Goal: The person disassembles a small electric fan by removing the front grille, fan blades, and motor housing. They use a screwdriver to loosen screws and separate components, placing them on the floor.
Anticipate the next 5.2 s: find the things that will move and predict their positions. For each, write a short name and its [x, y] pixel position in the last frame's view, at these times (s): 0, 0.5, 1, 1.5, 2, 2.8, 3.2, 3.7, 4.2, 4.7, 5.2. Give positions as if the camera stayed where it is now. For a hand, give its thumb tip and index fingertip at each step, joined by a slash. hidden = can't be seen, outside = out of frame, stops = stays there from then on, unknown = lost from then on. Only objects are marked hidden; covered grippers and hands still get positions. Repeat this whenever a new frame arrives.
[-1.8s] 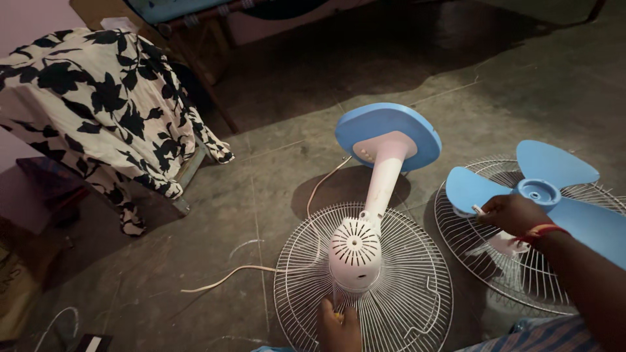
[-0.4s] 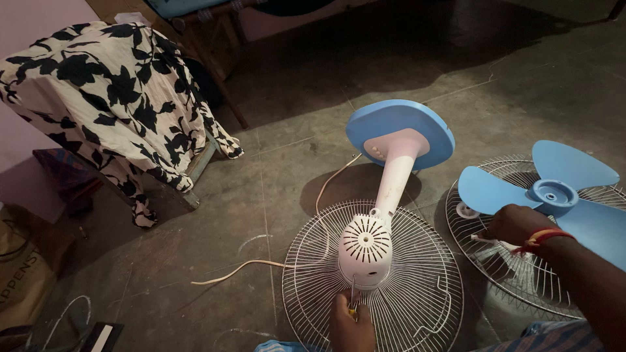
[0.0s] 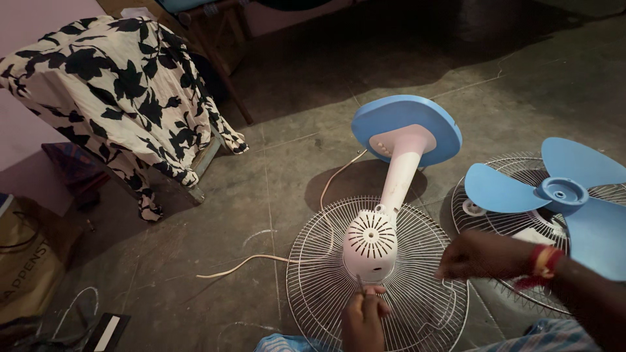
green and yellow screwdriver: [363, 291] [396, 321] [424, 315] [488, 292] [494, 307] [484, 297] stops
white vented motor housing: [370, 246] [370, 246] [370, 246] [370, 246] [370, 246] [370, 246] [367, 250] [369, 233] [381, 211] [428, 238] [416, 283]
left hand: [367, 290]/[382, 295] [391, 292]/[392, 284] [419, 315]/[410, 307] [407, 305]/[395, 300] [398, 308]/[383, 299] [394, 303]/[351, 277] [400, 315]/[355, 277] [402, 321]/[357, 280] [399, 320]/[360, 286] [406, 308]/[353, 274] [415, 323]/[359, 266]
right hand: [439, 275]/[441, 274] [407, 324]/[402, 296] [418, 328]/[409, 315] [478, 284]/[496, 288] [491, 302]/[506, 301] [368, 225]/[373, 191] [361, 271]/[353, 210] [364, 253]/[350, 186] [378, 220]/[381, 156] [479, 211]/[434, 214] [420, 254]/[398, 259]

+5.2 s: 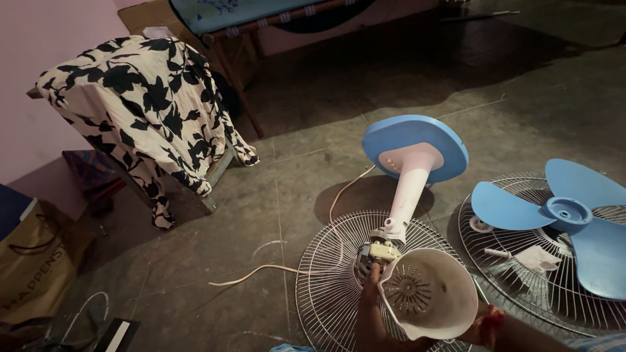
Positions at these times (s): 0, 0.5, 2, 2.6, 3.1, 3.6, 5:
white vented motor housing: [428, 293] [411, 301] [422, 293] [391, 277] [456, 207] [475, 185] [449, 199]
left hand: [430, 328]/[375, 271] [430, 332]/[375, 279] [399, 303]/[389, 275] [424, 324]/[370, 272] [410, 311]/[358, 274] [396, 302]/[357, 279] [395, 302]/[355, 281]
right hand: [433, 264]/[410, 269] [429, 269]/[418, 262] [425, 277]/[409, 267] [418, 284]/[406, 251] [464, 225]/[458, 201] [460, 201]/[491, 185] [479, 274]/[484, 283]

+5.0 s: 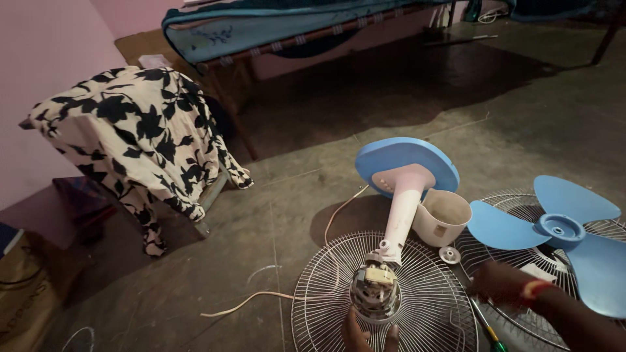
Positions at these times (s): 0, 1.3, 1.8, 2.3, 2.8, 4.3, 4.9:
green and yellow screwdriver: [490, 332] [398, 272] [391, 274] [392, 275] [396, 272] [388, 334] [391, 336]
blue-based fan body with motor and rear grille: [388, 251] [388, 251] [388, 251] [379, 249] [367, 252] [362, 253] [362, 253]
left hand: [391, 325]/[350, 304] [364, 285]/[355, 271] [363, 286]/[353, 270] [358, 291]/[358, 264] [366, 303]/[358, 278] [362, 298]/[353, 276] [363, 297]/[355, 276]
right hand: [473, 292]/[479, 301] [385, 288]/[386, 279] [384, 287]/[385, 273] [381, 290]/[383, 271] [387, 287]/[382, 271] outside/[383, 346] [390, 349]/[387, 345]

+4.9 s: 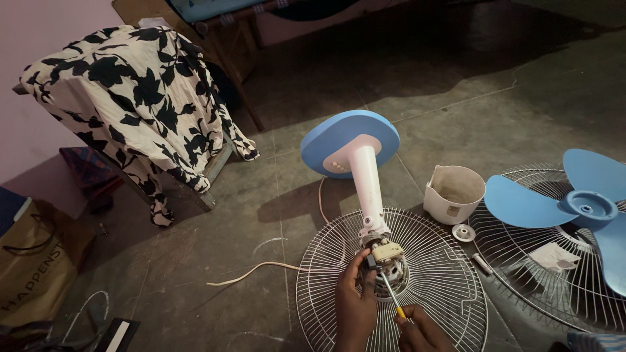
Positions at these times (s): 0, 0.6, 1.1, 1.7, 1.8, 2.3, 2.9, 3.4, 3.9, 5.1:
left hand: [374, 271]/[366, 250] [373, 272]/[366, 250] [374, 271]/[367, 252] [398, 288]/[397, 298] [397, 287]/[399, 296] [392, 284]/[396, 289] [394, 284]/[397, 288] [388, 287]/[397, 291] [396, 285]/[392, 293] [387, 279]/[393, 285]
right hand: [398, 323]/[395, 319] [401, 316]/[393, 321] [400, 314]/[395, 328] [400, 314]/[394, 316] [398, 317]/[394, 318] [396, 325]/[391, 319] [404, 320]/[392, 323] [404, 317]/[393, 323] stops

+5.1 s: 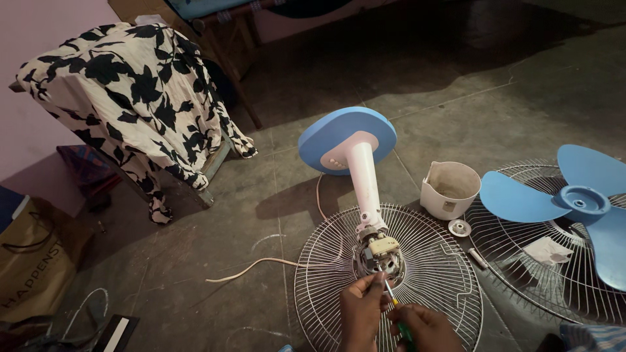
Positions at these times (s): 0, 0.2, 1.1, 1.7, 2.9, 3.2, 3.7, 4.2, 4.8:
green and yellow screwdriver: [395, 302] [395, 301] [393, 304] [393, 307] [396, 302] [405, 283] [395, 298] [392, 315] [395, 312]
left hand: [383, 275]/[388, 280] [392, 276]/[391, 287] [387, 278]/[391, 286] [390, 281]/[392, 289] [367, 253]/[368, 239] [384, 270]/[376, 273] [372, 252]/[365, 236] [374, 263]/[370, 246] [371, 272]/[371, 248]
right hand: [399, 308]/[392, 317] [399, 306]/[393, 315] [392, 320]/[387, 315] [406, 314]/[381, 321] [400, 306]/[396, 316] [398, 290]/[400, 301] [398, 312]/[394, 311] [395, 326]/[394, 324] [401, 331]/[398, 327]

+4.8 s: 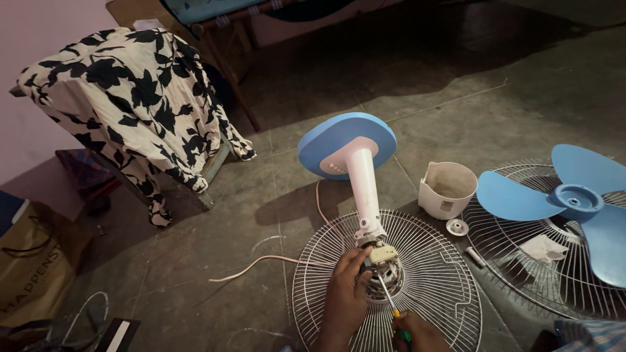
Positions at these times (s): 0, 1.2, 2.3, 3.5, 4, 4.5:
right hand: [402, 330]/[399, 326] [406, 312]/[397, 328] [403, 327]/[399, 332] [396, 320]/[392, 323] [400, 324]/[393, 325] [398, 318]/[393, 323]

